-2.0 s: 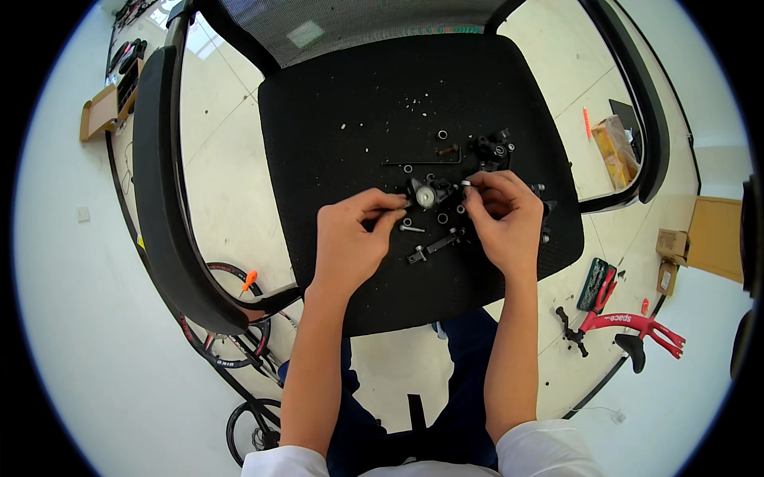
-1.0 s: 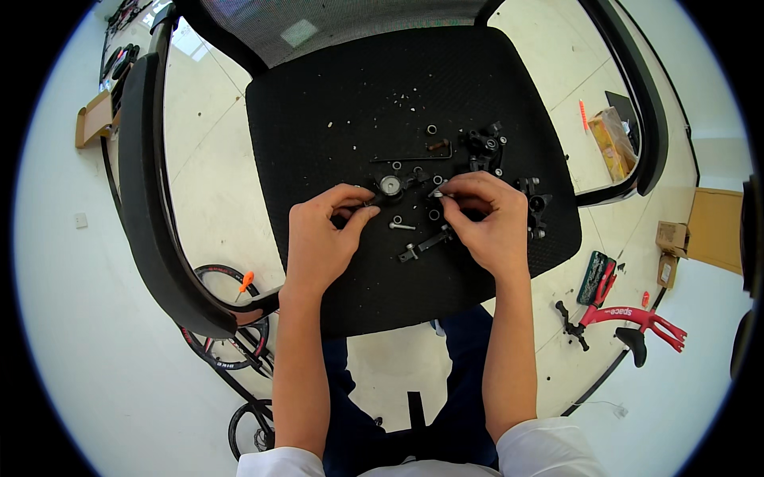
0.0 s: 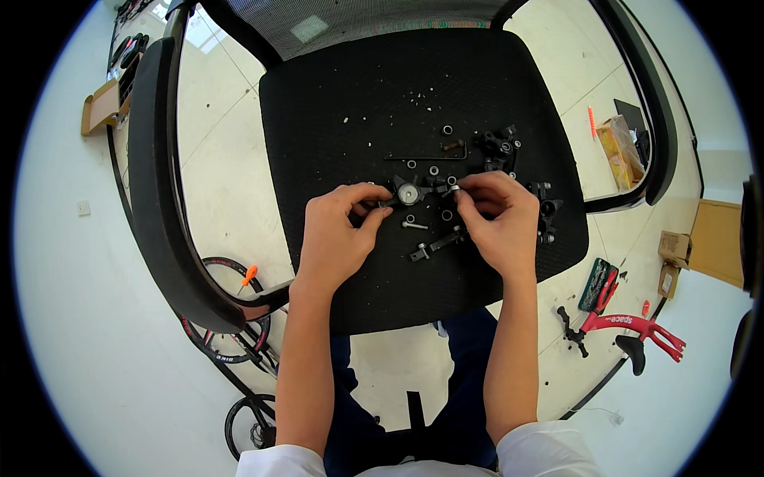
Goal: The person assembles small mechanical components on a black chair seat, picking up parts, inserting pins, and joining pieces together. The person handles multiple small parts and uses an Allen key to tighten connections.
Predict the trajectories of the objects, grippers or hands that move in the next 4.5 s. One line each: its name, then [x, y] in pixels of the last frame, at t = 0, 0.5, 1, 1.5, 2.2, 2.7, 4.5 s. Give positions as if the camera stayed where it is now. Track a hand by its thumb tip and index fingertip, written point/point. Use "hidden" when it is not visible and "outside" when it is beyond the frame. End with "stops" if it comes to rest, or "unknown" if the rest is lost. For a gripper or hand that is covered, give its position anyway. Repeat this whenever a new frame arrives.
black brake caliper with silver disc: [413, 192] [417, 215] [435, 215] stops
silver socket bolt: [452, 190] [450, 189] [450, 189] [449, 191] [447, 194] [419, 174] [361, 174]
left hand: [384, 214]/[383, 196] [382, 216]/[388, 199] [411, 192]/[421, 180] [457, 181]/[453, 170] [433, 199]/[437, 184] [384, 177]/[403, 170] [365, 200]/[372, 190]
right hand: [462, 194]/[461, 185] [473, 208]/[472, 199] [481, 193]/[481, 183] [504, 187]/[506, 176] [471, 195]/[460, 179] [469, 212]/[468, 198] [465, 209]/[470, 201]

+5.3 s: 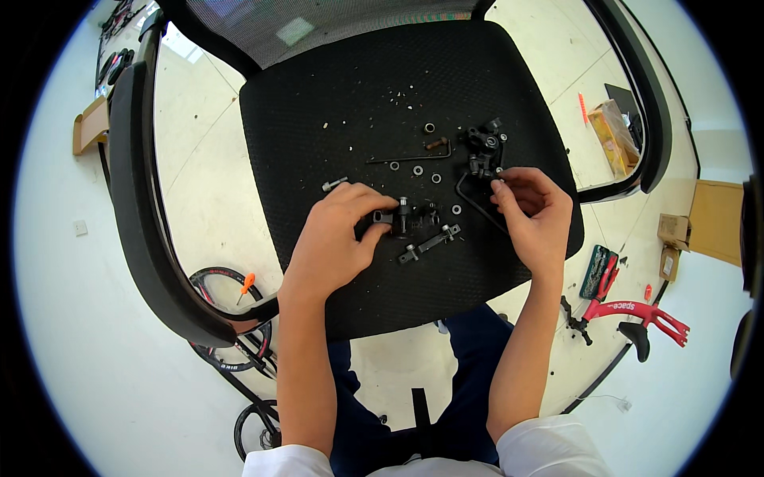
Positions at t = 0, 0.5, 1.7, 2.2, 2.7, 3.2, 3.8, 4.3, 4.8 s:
black brake caliper with silver disc: [409, 218] [389, 181] stops
silver socket bolt: hidden [403, 234] [425, 219] [392, 191] [398, 198] [411, 205] [415, 201] [393, 224] [395, 229]
small silver washer: hidden [399, 224] [399, 224] [399, 224] [424, 200] [425, 199] [407, 203] [387, 227] [390, 230]
left hand: [382, 228]/[390, 205] [379, 216]/[377, 198] [405, 226]/[407, 211] [382, 205]/[384, 182] [387, 210]/[389, 189] [399, 215]/[403, 195] [406, 210]/[409, 189] [386, 235]/[389, 220] [388, 241]/[389, 221]
right hand: [496, 186]/[500, 178] [487, 189]/[492, 179] [418, 225]/[418, 210] [414, 231]/[417, 216] [430, 207]/[430, 202] [435, 198]/[424, 186] [417, 208]/[412, 194] [469, 200]/[469, 190] [462, 216]/[463, 205]

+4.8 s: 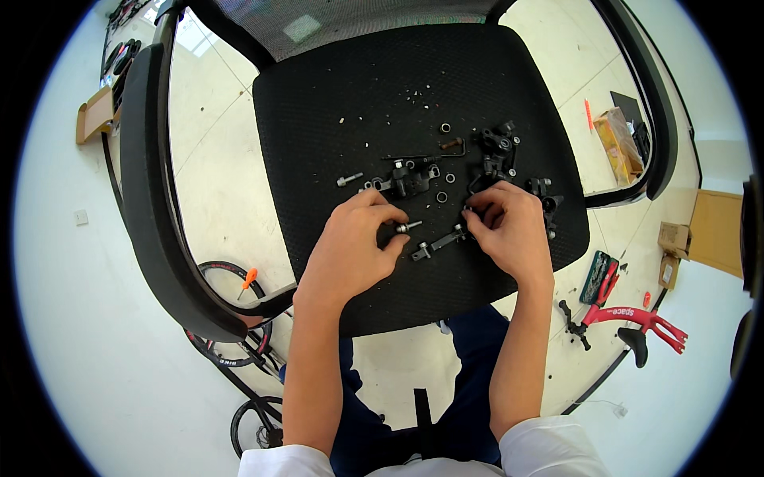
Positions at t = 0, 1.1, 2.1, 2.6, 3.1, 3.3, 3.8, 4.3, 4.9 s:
silver socket bolt: [349, 179] [348, 180] [390, 180] [396, 189] [420, 203] [413, 192] [407, 189] [426, 209] [359, 187]
small silver washer: [450, 178] [450, 178] [450, 178] [453, 173] [432, 199] [408, 195] [401, 193] hidden hidden
small silver washer: [467, 209] hidden hidden hidden hidden hidden [464, 197] [432, 207] hidden
left hand: [401, 238]/[402, 218] [347, 190]/[341, 176] [385, 193]/[383, 178] [388, 200]/[388, 183] [404, 211]/[408, 193] [401, 207]/[399, 183] [395, 205]/[396, 183] [415, 218]/[418, 198] [356, 195]/[357, 182]
right hand: [473, 216]/[474, 206] [464, 208]/[468, 204] [465, 206]/[466, 193] [456, 182]/[454, 173] [438, 194]/[419, 192] [442, 197]/[426, 183] [466, 206]/[467, 192] [438, 213]/[432, 196] [444, 187]/[442, 168]

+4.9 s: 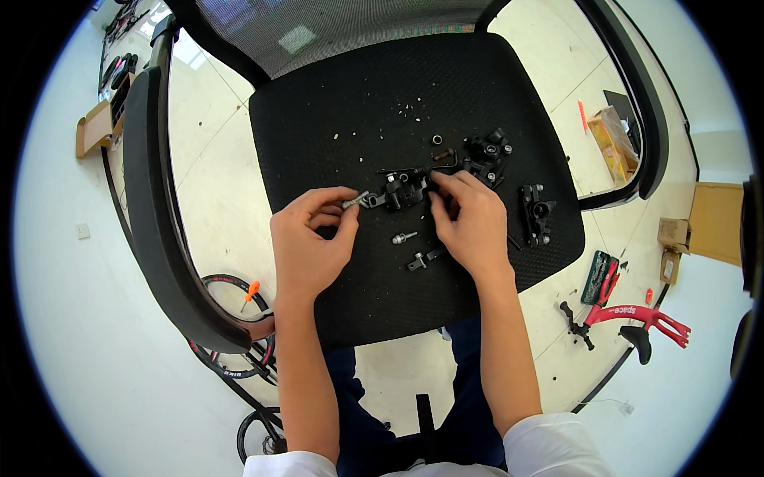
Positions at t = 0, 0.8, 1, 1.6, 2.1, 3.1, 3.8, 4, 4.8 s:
silver socket bolt: [356, 200] [350, 204] [352, 209] [354, 215] [352, 234] [386, 246] [399, 237] [399, 232] [408, 235]
left hand: [353, 209]/[353, 195] [347, 214]/[347, 201] [349, 216]/[349, 202] [353, 225]/[351, 210] [353, 243]/[350, 233] [372, 247]/[373, 239] [381, 236]/[388, 229] [388, 236]/[394, 224] [394, 237]/[396, 227]
right hand: [438, 197]/[437, 178] [450, 206]/[452, 197] [440, 219]/[438, 208] [440, 226]/[437, 213] [432, 233]/[430, 221] [386, 257]/[379, 234] [403, 242]/[399, 228] [409, 238]/[404, 225] [410, 244]/[412, 230]

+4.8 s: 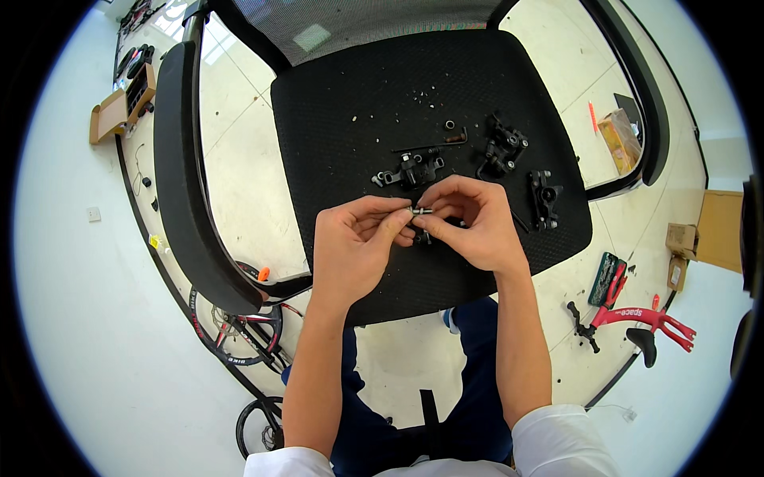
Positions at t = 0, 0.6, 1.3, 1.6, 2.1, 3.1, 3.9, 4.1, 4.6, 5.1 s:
black adapter bracket with two bolts: [434, 232] [434, 232] [434, 232] [434, 232] hidden hidden hidden hidden [449, 228] [426, 200]
silver socket bolt: [420, 211] [412, 210] [412, 205] [411, 214] [427, 210] hidden [423, 201] [422, 210] [462, 180] [448, 179]
left hand: [406, 212]/[409, 203] [400, 210]/[402, 203] [398, 206]/[402, 200] [400, 212]/[403, 206] [422, 209]/[425, 206] [410, 205]/[406, 193] [421, 209]/[421, 194] [422, 219]/[423, 201] [426, 241]/[422, 225] [399, 211]/[400, 197]
right hand: [422, 219]/[423, 206] [421, 219]/[416, 203] [429, 204]/[425, 192] [451, 195]/[454, 171] [431, 220]/[425, 199] [425, 214]/[419, 199] [436, 199]/[426, 190] [433, 204]/[422, 196] [473, 180]/[466, 175] [457, 178]/[455, 174]

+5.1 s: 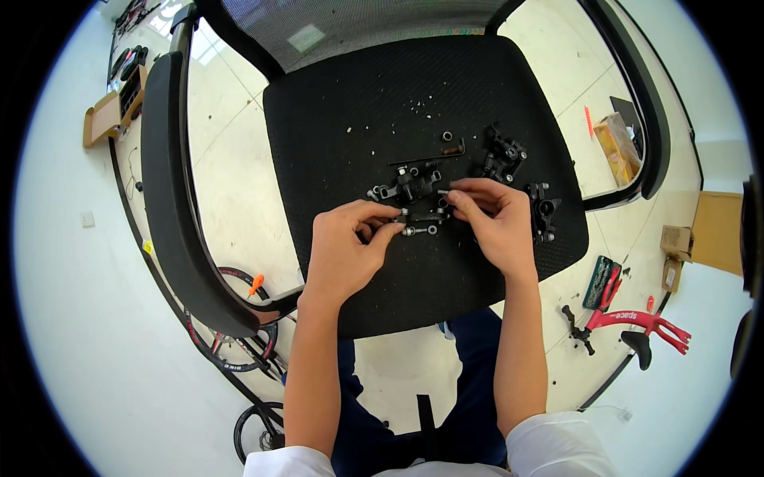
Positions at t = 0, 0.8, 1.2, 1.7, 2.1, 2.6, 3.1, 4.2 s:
black brake caliper with silver disc: [412, 186] [412, 186] [412, 186] [417, 183] [448, 213] [450, 209] [418, 189] [423, 192]
black adapter bracket with two bolts: [423, 216] [409, 173] [446, 187] [472, 214] [465, 228] [469, 214] [441, 193] [442, 189]
silver socket bolt: [444, 192] [443, 173] [496, 154] [495, 159] [481, 169] [494, 156] [473, 178] [460, 162]
left hand: [395, 225]/[396, 211] [383, 188]/[379, 178] [414, 205]/[411, 192] [410, 201]/[406, 174] [432, 197]/[446, 192] [459, 246]/[444, 197] [438, 218]/[412, 170] [437, 219]/[419, 166]
right hand: [454, 192]/[452, 186] [452, 177]/[452, 171] [506, 159]/[490, 149] [510, 159]/[491, 151] [496, 167]/[478, 157] [499, 164]/[494, 150] [485, 176]/[485, 170] [468, 169]/[466, 164]

